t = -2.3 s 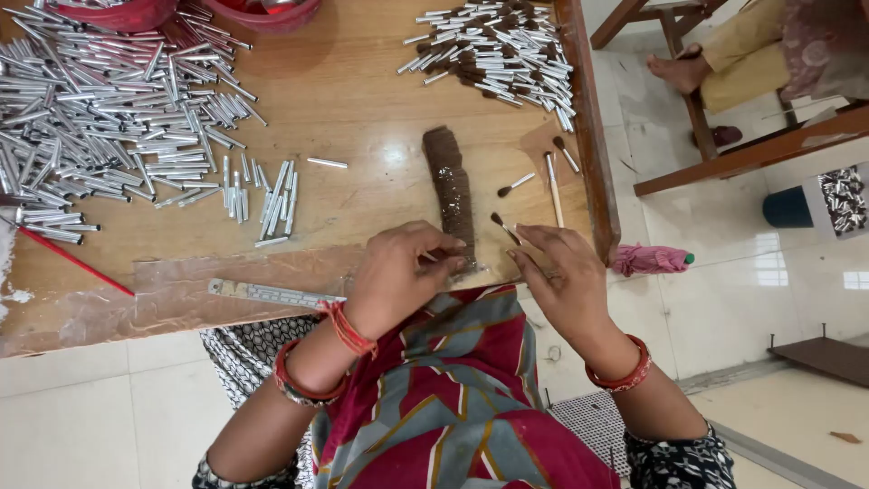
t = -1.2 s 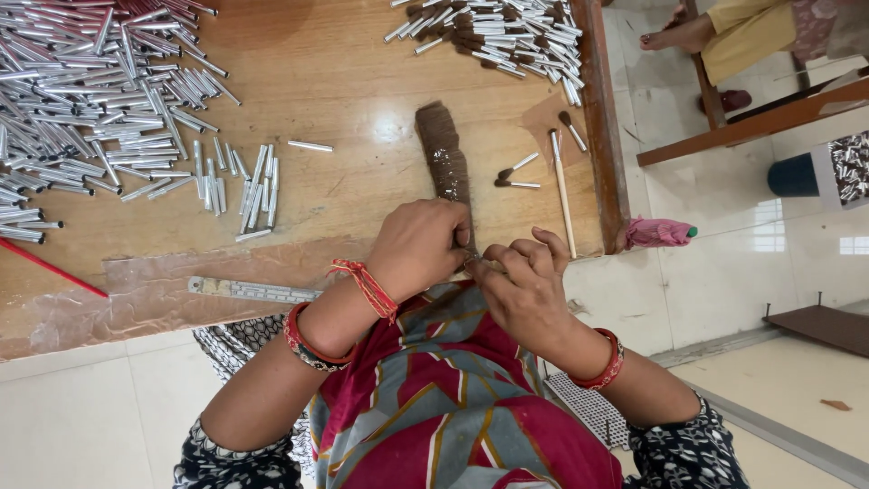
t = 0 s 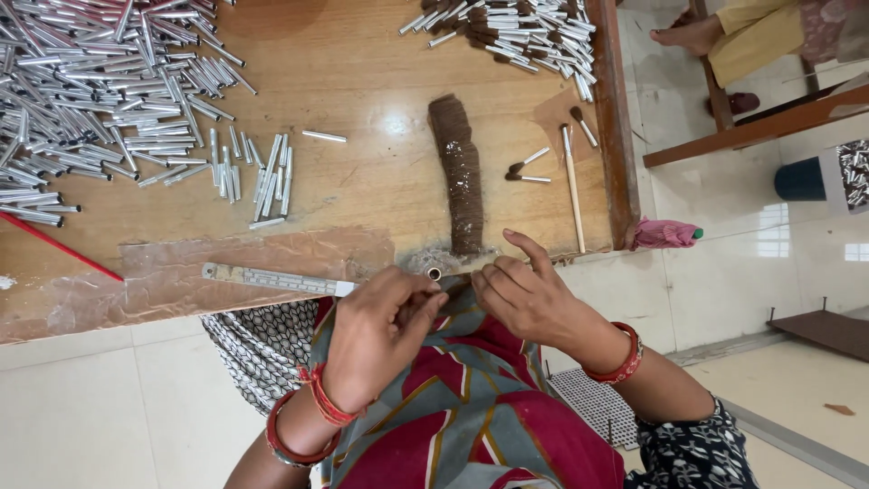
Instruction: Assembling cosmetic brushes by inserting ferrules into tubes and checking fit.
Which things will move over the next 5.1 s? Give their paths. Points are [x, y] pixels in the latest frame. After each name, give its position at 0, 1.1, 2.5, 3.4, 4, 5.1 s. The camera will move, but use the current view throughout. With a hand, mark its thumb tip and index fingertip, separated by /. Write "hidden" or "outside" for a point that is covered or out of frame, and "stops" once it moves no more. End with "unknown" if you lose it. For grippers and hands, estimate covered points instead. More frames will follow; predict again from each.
small brass bristle mould: [434, 274] [434, 274] [442, 293] [443, 280] [438, 276] [436, 274]
tuft of brown bristles: [411, 304] [397, 323] [445, 292] [444, 279] [439, 274] [453, 268]
left hand: [439, 300]/[429, 287] [414, 315]/[412, 312] [436, 304]/[425, 257] [428, 300]/[411, 276] [435, 288]/[420, 272] [441, 303]/[423, 279]
right hand: [482, 289]/[479, 273] [482, 304]/[480, 296] [455, 321]/[446, 282] [451, 286]/[444, 264] [450, 285]/[439, 260] [465, 273]/[458, 265]

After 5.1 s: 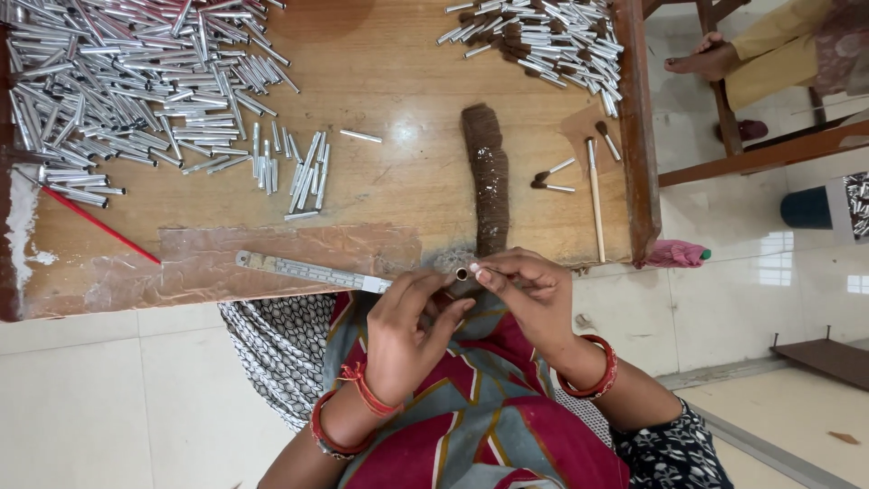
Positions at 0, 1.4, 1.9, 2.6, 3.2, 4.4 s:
silver ferrule tube: [301, 215] [301, 215] [301, 215] [309, 220] [473, 329] [468, 324]
tuft of brown bristles: [475, 270] [463, 332] [477, 330] [480, 329] [481, 333] [477, 325]
left hand: [464, 303]/[448, 278] [463, 337]/[463, 339] [374, 275]/[376, 270] [298, 229]/[289, 221] [456, 316]/[455, 309] [454, 320]/[449, 312]
right hand: [487, 276]/[480, 268] [481, 347]/[470, 323] [492, 329]/[482, 319] [497, 330]/[486, 320] [492, 334]/[491, 326] [488, 336]/[479, 313]

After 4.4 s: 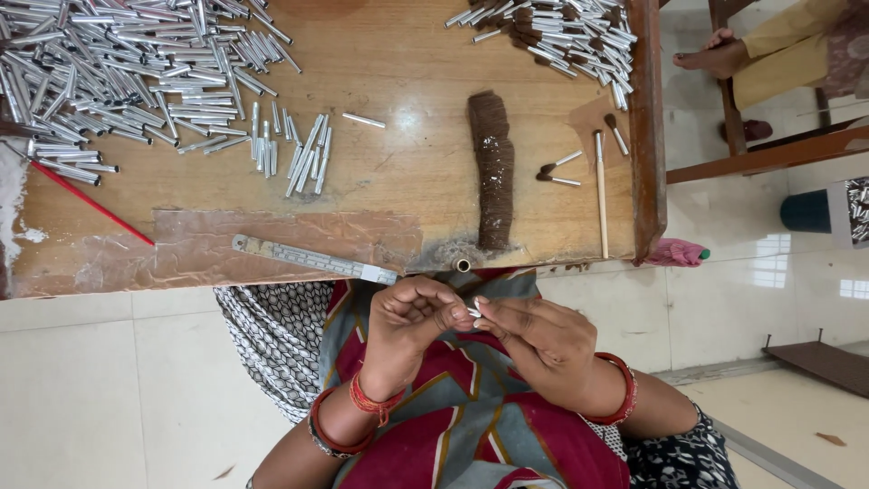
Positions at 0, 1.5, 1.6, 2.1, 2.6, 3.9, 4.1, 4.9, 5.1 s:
silver ferrule tube: [470, 312] [467, 307] [467, 306] [465, 301] [423, 266] [426, 254] [442, 257] [475, 284] [477, 284]
thin wooden stick: [602, 194] [602, 194] [602, 194] [602, 194] [610, 181] [520, 295] [620, 213] [623, 182] [623, 182]
left hand: [455, 308]/[450, 300] [451, 311]/[447, 301] [452, 311]/[447, 301] [461, 312]/[460, 298] [424, 272]/[420, 257] [437, 270]/[429, 257] [446, 267]/[441, 250] [476, 299]/[472, 288] [476, 302]/[474, 288]
right hand: [490, 325]/[482, 302] [475, 341]/[483, 297] [475, 345]/[484, 299] [483, 320]/[487, 304] [603, 182]/[611, 158] [507, 297]/[490, 275] [609, 227]/[599, 187] [484, 285]/[490, 282] [487, 284]/[492, 281]

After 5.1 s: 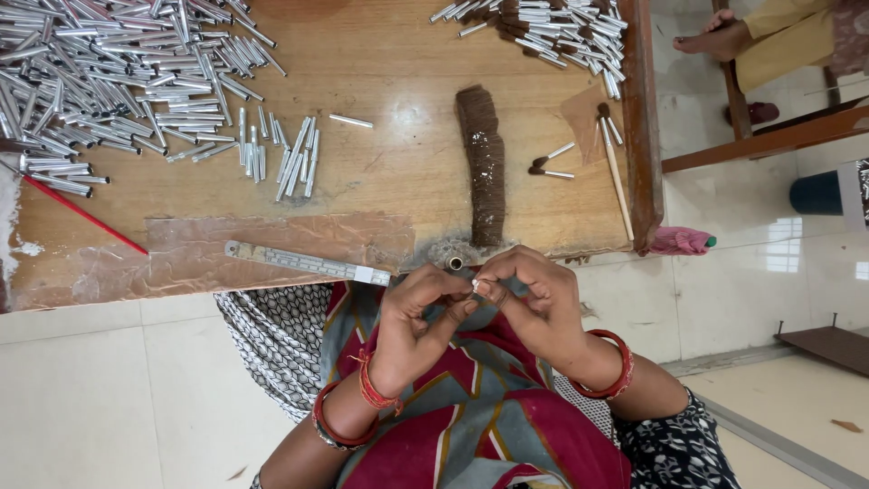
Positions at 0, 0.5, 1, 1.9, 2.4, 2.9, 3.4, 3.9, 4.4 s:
silver ferrule tube: [471, 287] [459, 303] [418, 292] [395, 278] [432, 294] [464, 309] [511, 249] [558, 189] [558, 189]
left hand: [472, 304]/[469, 290] [451, 315]/[436, 299] [367, 304]/[363, 288] [358, 294]/[354, 272] [426, 308]/[421, 296] [470, 327]/[466, 317] [490, 258]/[490, 242] [493, 236]/[497, 227] [496, 237]/[496, 223]
right hand: [481, 286]/[486, 283] [468, 313]/[467, 299] [439, 306]/[423, 289] [424, 304]/[402, 285] [449, 311]/[452, 299] [469, 304]/[475, 302] [562, 228]/[564, 220] [538, 268]/[512, 249] [515, 262]/[506, 248]

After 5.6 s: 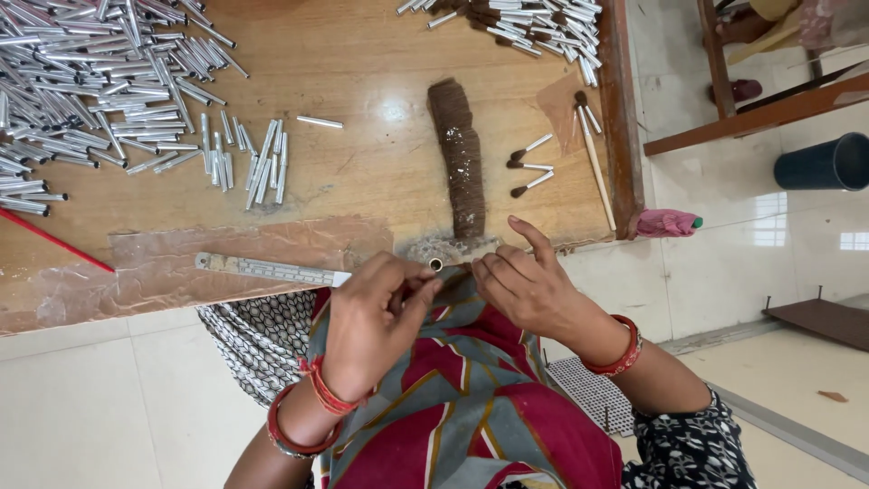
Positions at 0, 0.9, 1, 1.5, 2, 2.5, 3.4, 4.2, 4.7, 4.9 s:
small brass bristle mould: [434, 265] [434, 265] [434, 265] [450, 270] [452, 273] [451, 283] [450, 266] [447, 267] [441, 262] [444, 260]
tuft of brown bristles: [409, 289] [458, 324] [462, 324] [462, 270] [453, 272] [450, 282] [449, 266] [446, 267] [440, 262] [443, 260]
left hand: [428, 280]/[418, 272] [460, 324]/[461, 323] [456, 324]/[456, 327] [436, 277]/[440, 255] [431, 286]/[441, 264] [438, 296]/[423, 253] [432, 283]/[413, 257] [447, 285]/[425, 260] [433, 275]/[427, 260] [431, 276]/[427, 257]
right hand: [482, 273]/[479, 261] [474, 326]/[467, 315] [481, 323]/[471, 315] [474, 271]/[470, 260] [456, 290]/[452, 253] [456, 304]/[462, 254] [456, 273]/[449, 250] [458, 279]/[445, 251] [457, 281]/[446, 244] [448, 275]/[443, 246]

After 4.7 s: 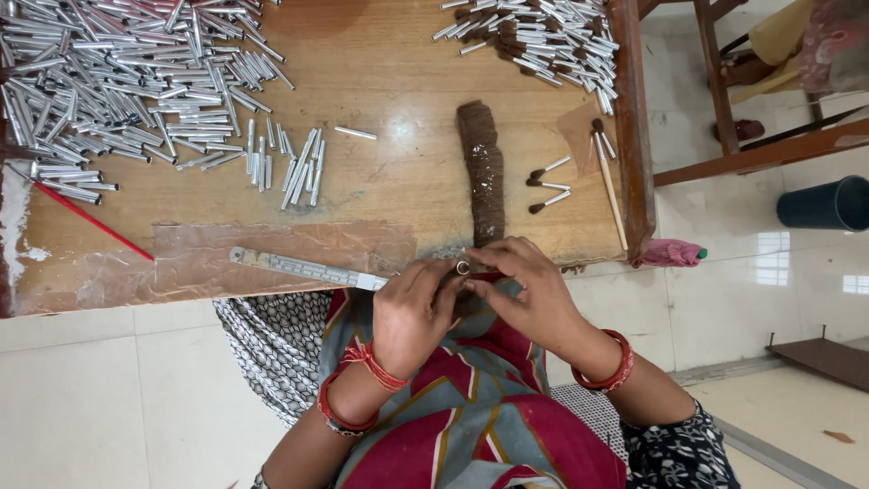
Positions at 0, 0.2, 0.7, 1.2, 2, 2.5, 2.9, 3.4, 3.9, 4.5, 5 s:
tuft of brown bristles: [462, 268] [464, 266] [466, 264] [471, 310] [460, 318] [455, 328] [474, 319] stops
silver ferrule tube: hidden hidden hidden [319, 173] [319, 173] [319, 173] [319, 173] [372, 175] [409, 185] stops
left hand: [454, 280]/[449, 265] [452, 280]/[450, 262] [460, 281]/[454, 261] [457, 312]/[471, 315] [450, 325]/[452, 324] [454, 334]/[459, 334] [367, 262]/[363, 256] [308, 210]/[298, 200] [299, 244]/[303, 222] [301, 249]/[312, 211] [327, 173]/[313, 168]
right hand: [476, 286]/[468, 251] [468, 280]/[465, 252] [476, 265]/[472, 258] [486, 309]/[481, 305] [477, 326]/[464, 295] [473, 327]/[459, 314] [490, 317]/[479, 307] [492, 313]/[483, 302] [487, 316]/[479, 308] [491, 317]/[483, 307] [492, 319]/[486, 309]

